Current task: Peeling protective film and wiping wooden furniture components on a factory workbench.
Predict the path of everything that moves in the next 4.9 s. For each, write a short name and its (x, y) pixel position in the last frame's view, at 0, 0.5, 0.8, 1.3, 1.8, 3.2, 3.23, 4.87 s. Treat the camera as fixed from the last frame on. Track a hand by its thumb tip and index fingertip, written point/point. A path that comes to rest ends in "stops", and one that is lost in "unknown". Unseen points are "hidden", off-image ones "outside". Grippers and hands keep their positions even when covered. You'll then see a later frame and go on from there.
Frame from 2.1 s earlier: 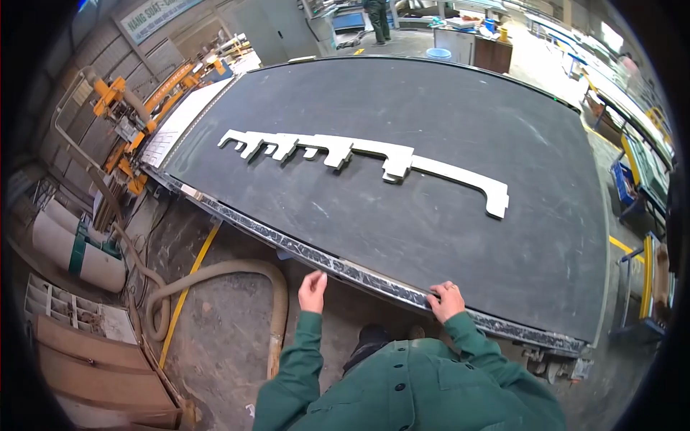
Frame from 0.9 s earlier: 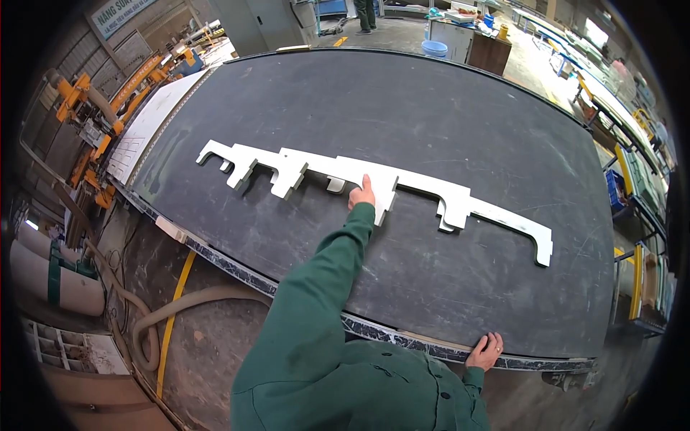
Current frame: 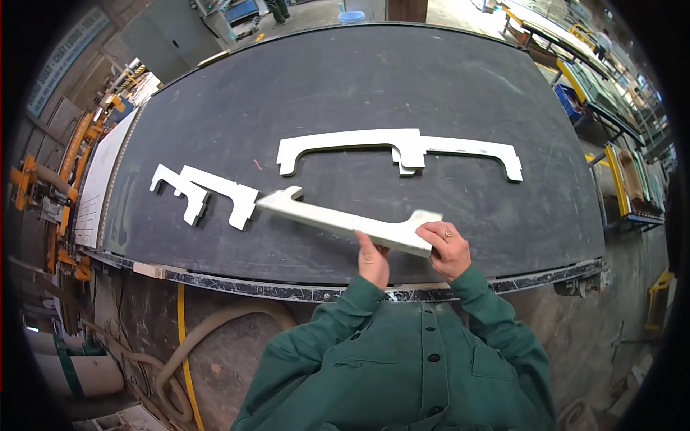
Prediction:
white U-shaped wooden panel: (350, 223) (356, 237) stops
translucent protective film: (350, 220) (356, 238) stops
left hand: (355, 233)/(378, 220) (384, 240)/(398, 245) (405, 265)/(397, 271) (426, 268)/(428, 258) (426, 265)/(424, 263) (423, 256)/(419, 255) stops
right hand: (435, 245)/(422, 231) (446, 250)/(441, 239) (452, 261)/(453, 253) (456, 265)/(456, 259) (450, 268)/(451, 262) (441, 242)/(446, 240) (439, 241)/(444, 239) (443, 244)/(444, 247)

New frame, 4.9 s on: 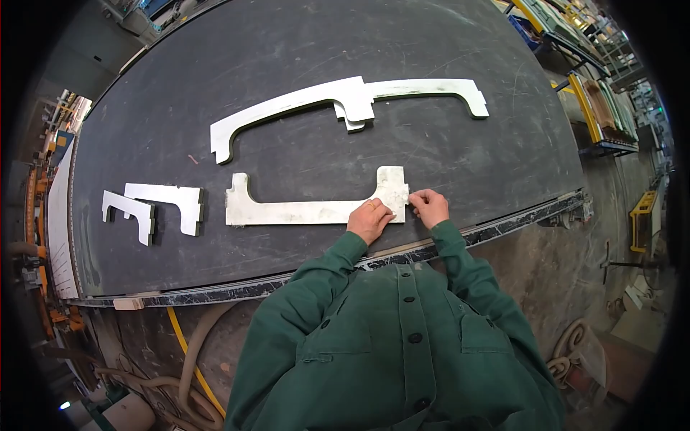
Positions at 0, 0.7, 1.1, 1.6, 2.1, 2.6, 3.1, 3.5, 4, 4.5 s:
left hand: (394, 216)/(389, 215) (393, 216)/(387, 215) (393, 213)/(389, 211) (225, 199)/(220, 202) (237, 191)/(232, 193) (310, 188)/(289, 168) (395, 228)/(387, 195) (417, 209)/(410, 200) (413, 204)/(407, 203) (407, 203)/(403, 200)
right hand: (412, 198)/(414, 200) (411, 203)/(415, 202) (413, 201)/(419, 204) (416, 202)/(420, 203) (413, 204)/(418, 205) (421, 207)/(424, 204) (412, 206)/(419, 205) (431, 208)/(437, 205) (419, 207)/(419, 204) (415, 205)/(417, 205)

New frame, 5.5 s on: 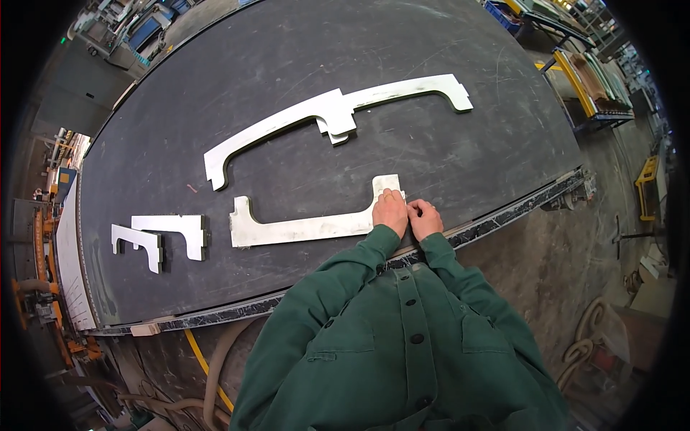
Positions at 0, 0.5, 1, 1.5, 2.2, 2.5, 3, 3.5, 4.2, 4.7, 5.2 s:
white U-shaped wooden panel: (319, 227) (319, 229) (318, 230) (319, 229) (316, 230) (317, 231) (316, 236) (322, 245) (339, 250) (335, 253) (311, 260)
translucent protective film: (319, 227) (319, 229) (318, 230) (319, 229) (316, 230) (317, 231) (316, 236) (322, 245) (341, 248) (339, 250) (381, 227)
left hand: (404, 201)/(396, 200) (395, 199)/(389, 200) (405, 196)/(388, 193) (400, 191)/(388, 192) (400, 189)/(384, 183) (398, 186)/(389, 187) (386, 179)/(379, 182) (374, 195)/(368, 198) (363, 206)/(372, 190) (371, 198)/(372, 194) (374, 221)/(378, 210)
right hand: (407, 208)/(410, 207) (407, 208)/(411, 208) (407, 206)/(410, 203) (401, 204)/(407, 200) (399, 203)/(408, 201) (400, 203)/(407, 201) (400, 202)/(407, 202) (397, 204)/(406, 201) (383, 200)/(393, 190) stops

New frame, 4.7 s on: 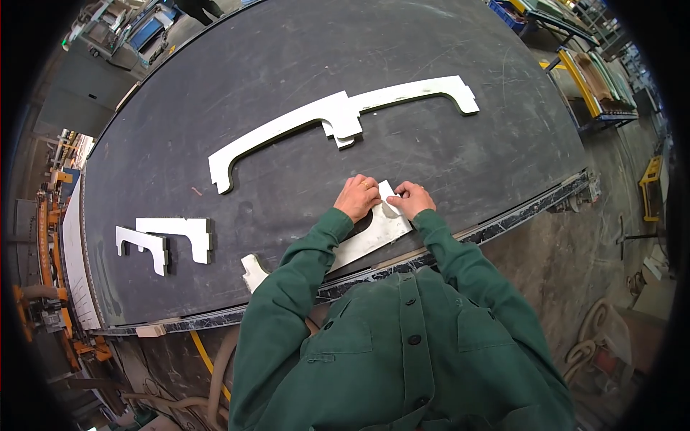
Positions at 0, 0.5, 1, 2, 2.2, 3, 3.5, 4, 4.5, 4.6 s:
white U-shaped wooden panel: (341, 255) (317, 263) (331, 260) (333, 256) (326, 253) (319, 252) (373, 226) (382, 223) stops
translucent protective film: (345, 253) (387, 231) (335, 258) (314, 275) (280, 281) (278, 269) (325, 246) (330, 245) (317, 249) (318, 248)
left hand: (378, 202)/(378, 198) (381, 226)/(384, 215) (388, 247)/(391, 237) (286, 283)/(286, 286) (234, 291)/(237, 296) (288, 267)/(268, 253) (330, 260)/(321, 255) (319, 237)/(311, 237) (375, 222)/(369, 214) (374, 222)/(369, 216)
right hand: (389, 200)/(398, 195) (390, 200)/(399, 195) (390, 200)/(398, 194) (390, 198)/(398, 193) (390, 197)/(398, 193) (347, 255)/(337, 227) (413, 220)/(398, 200) (382, 226)/(377, 210) stops

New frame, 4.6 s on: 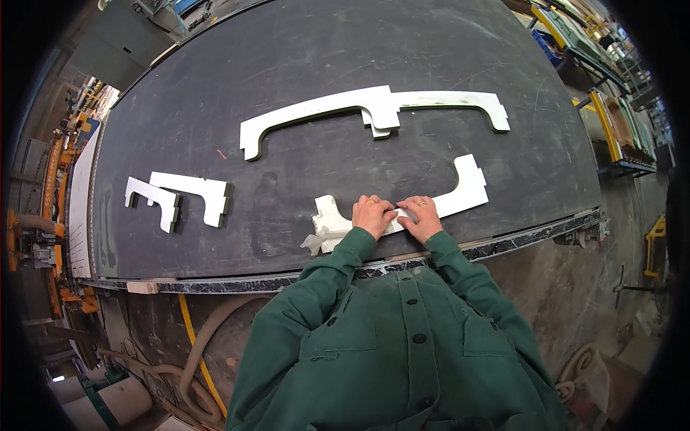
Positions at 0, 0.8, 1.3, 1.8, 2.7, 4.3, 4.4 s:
translucent protective film: (334, 231) (331, 234) (330, 235) (323, 230) (323, 222) (321, 228) (321, 227)
left hand: (395, 216)/(391, 208) (385, 209)/(379, 207) (393, 232)/(382, 220) (374, 226)/(367, 221) (360, 228)/(350, 234) (367, 225)/(368, 219) (366, 224)/(367, 219)
right hand: (401, 220)/(401, 205) (401, 221)/(401, 206) (405, 216)/(401, 203) (392, 213)/(392, 211) (385, 210)/(392, 208) (396, 212)/(396, 208) (396, 213)/(396, 208)

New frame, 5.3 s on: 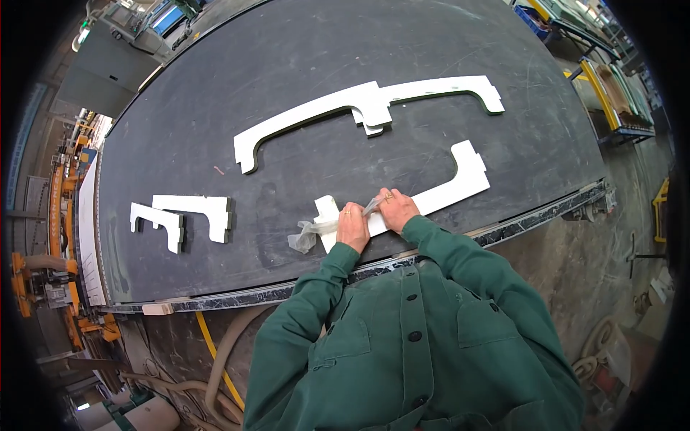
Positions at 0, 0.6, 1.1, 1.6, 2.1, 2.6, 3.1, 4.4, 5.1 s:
white U-shaped wooden panel: (414, 205) (417, 210) (416, 211) (417, 209) (420, 208) (415, 209) (432, 192) (415, 192) (415, 192)
translucent protective film: (326, 226) (327, 223) (308, 223) (298, 201) (296, 166) (178, 144) (254, 223) (403, 203) (416, 216)
white U-shaped wooden panel: (191, 204) (191, 204) (191, 204) (191, 204) (191, 204) (191, 204) (191, 204) (191, 204) (167, 210)
right hand: (379, 209)/(378, 204) (383, 203)/(381, 199) (382, 209)/(380, 206) (381, 208)/(380, 207) (383, 208)/(381, 208) (381, 218)/(381, 208) (407, 214)/(400, 193) (405, 176)/(398, 173) (422, 171)/(419, 190)

